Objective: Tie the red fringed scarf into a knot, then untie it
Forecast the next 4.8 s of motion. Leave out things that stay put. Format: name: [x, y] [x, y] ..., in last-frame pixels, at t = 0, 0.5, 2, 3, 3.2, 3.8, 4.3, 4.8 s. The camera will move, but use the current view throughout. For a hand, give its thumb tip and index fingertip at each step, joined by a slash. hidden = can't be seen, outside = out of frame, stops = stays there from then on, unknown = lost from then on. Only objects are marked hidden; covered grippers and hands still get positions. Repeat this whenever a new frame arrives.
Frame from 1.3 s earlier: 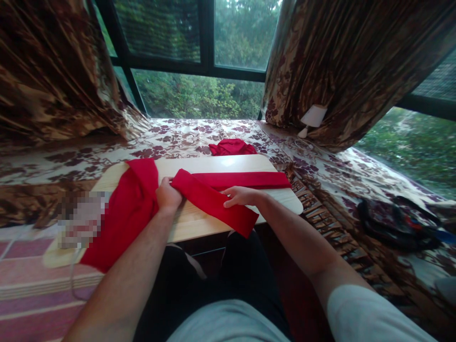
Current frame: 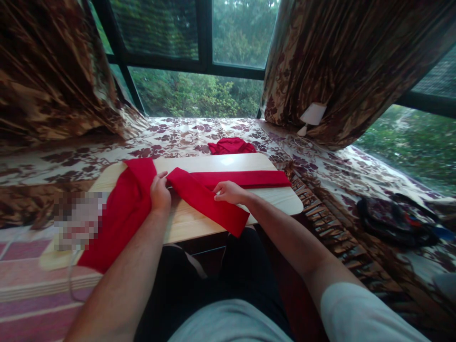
red fringed scarf: [205, 186] [204, 185] [216, 180] [216, 175] [214, 176] [213, 176] [201, 176] [212, 179]
left hand: [166, 179]/[167, 172] [180, 183]/[162, 173] [200, 189]/[199, 180] [200, 188]/[200, 180] [200, 189]/[201, 181] [201, 189]/[200, 181] [202, 190]/[201, 181] [195, 187]/[201, 182]
right hand: [214, 199]/[214, 195] [212, 199]/[212, 196] [249, 174]/[250, 176] [253, 166]/[253, 164] [259, 171]/[257, 163] [258, 162]/[256, 159] [215, 181]/[213, 178] [193, 207]/[187, 198]

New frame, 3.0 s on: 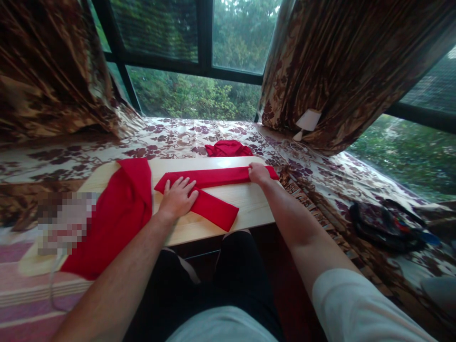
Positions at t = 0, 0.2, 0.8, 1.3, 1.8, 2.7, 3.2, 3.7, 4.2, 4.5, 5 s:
red fringed scarf: [212, 178] [211, 178] [209, 178] [197, 179] [208, 181] [204, 202] [207, 195] [210, 193] [212, 193] [214, 193] [216, 192]
left hand: [196, 191]/[196, 182] [196, 191]/[197, 183] [197, 192]/[197, 183] [198, 193]/[197, 183] [191, 189]/[197, 184] [199, 194]/[198, 186] [199, 198]/[201, 191] [201, 198]/[203, 192] [198, 197]/[205, 187] [198, 196]/[207, 189] [195, 200]/[206, 194]
right hand: [249, 169]/[250, 167] [256, 174]/[253, 166] [255, 165]/[253, 163] [211, 183]/[209, 181] [188, 210]/[182, 200] [202, 187]/[203, 185] [209, 179]/[214, 180] [214, 178]/[214, 174] [216, 179]/[216, 176] [216, 179]/[217, 176] [219, 173]/[219, 168]

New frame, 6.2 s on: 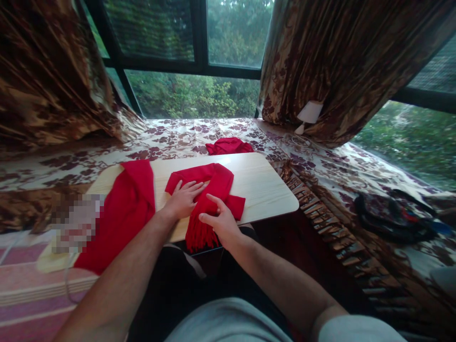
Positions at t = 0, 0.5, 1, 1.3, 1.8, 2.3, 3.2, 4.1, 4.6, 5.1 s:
red fringed scarf: [217, 186] [220, 184] [216, 173] [211, 172] [206, 173] [216, 179] [204, 179] [203, 183] [205, 182] [208, 184]
left hand: [201, 200]/[208, 185] [206, 198]/[208, 186] [220, 200]/[223, 195] [216, 195]/[218, 196] [217, 196]/[219, 196] [213, 187]/[214, 186] [219, 185]/[217, 183] [215, 182]/[215, 179] [211, 183]/[212, 179] [210, 186]/[213, 179]
right hand: [197, 217]/[204, 196] [230, 193]/[229, 182] [242, 179]/[233, 180] [235, 174]/[226, 176] [226, 175]/[222, 173] [214, 197]/[224, 196] [214, 178]/[211, 179] [215, 182]/[222, 185] [219, 180]/[224, 183] [219, 177]/[221, 181]

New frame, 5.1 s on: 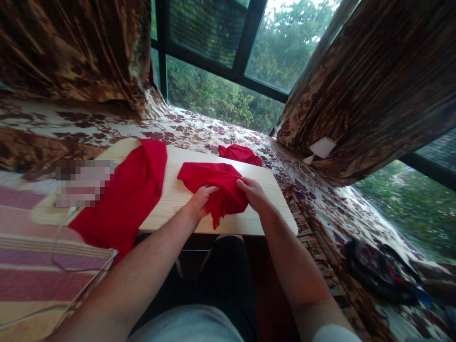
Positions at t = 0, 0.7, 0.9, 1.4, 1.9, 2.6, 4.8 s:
red fringed scarf: [222, 184] [220, 183] [219, 183] [218, 189] [216, 193] stops
left hand: [224, 187]/[227, 181] [225, 199]/[227, 196] [223, 200]/[222, 201] [224, 213]/[221, 205] [221, 220]/[223, 207] [215, 219]/[220, 206] [194, 169]/[194, 169]
right hand: [235, 181]/[234, 186] [241, 178]/[236, 181] [238, 178]/[233, 180] [227, 194]/[236, 196] [208, 181]/[205, 177] unknown

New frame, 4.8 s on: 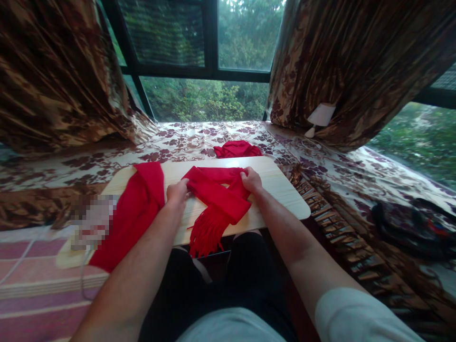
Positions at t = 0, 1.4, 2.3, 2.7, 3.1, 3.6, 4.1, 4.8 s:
left hand: [190, 180]/[190, 179] [209, 188]/[206, 185] [202, 188]/[199, 186] [204, 185]/[201, 185] [208, 189]/[207, 191] [209, 189]/[207, 190] [209, 189]/[208, 189] [201, 184]/[197, 183]
right hand: [241, 173]/[242, 173] [241, 173]/[242, 173] [246, 168]/[247, 168] [245, 169]/[248, 167] [229, 209]/[223, 207] [225, 210]/[226, 211] [233, 212]/[227, 210] [234, 192]/[235, 192]

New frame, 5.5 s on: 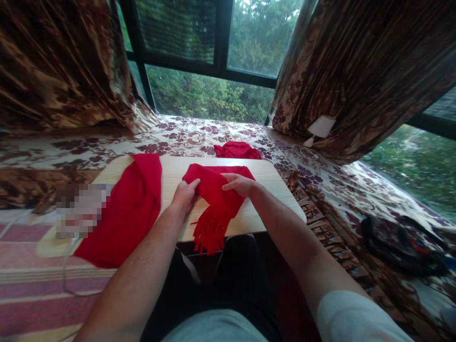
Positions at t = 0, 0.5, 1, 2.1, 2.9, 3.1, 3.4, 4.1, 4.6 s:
red fringed scarf: [216, 194] [214, 195] [214, 197] [230, 191] [216, 193] [216, 193] [227, 196] [219, 197] [215, 197]
left hand: [202, 180]/[201, 178] [201, 180]/[200, 177] [195, 177]/[200, 177] [232, 194]/[231, 180] [243, 213]/[244, 207] [243, 215]/[244, 209] [229, 182]/[223, 172] [211, 181]/[202, 167] [192, 174]/[190, 168]
right hand: [222, 191]/[215, 184] [216, 195]/[211, 189] [209, 186]/[200, 177] [243, 173]/[247, 168] [243, 169]/[243, 170] [243, 168]/[243, 168] [238, 169]/[238, 167] [230, 175]/[235, 170] [207, 168]/[204, 171]

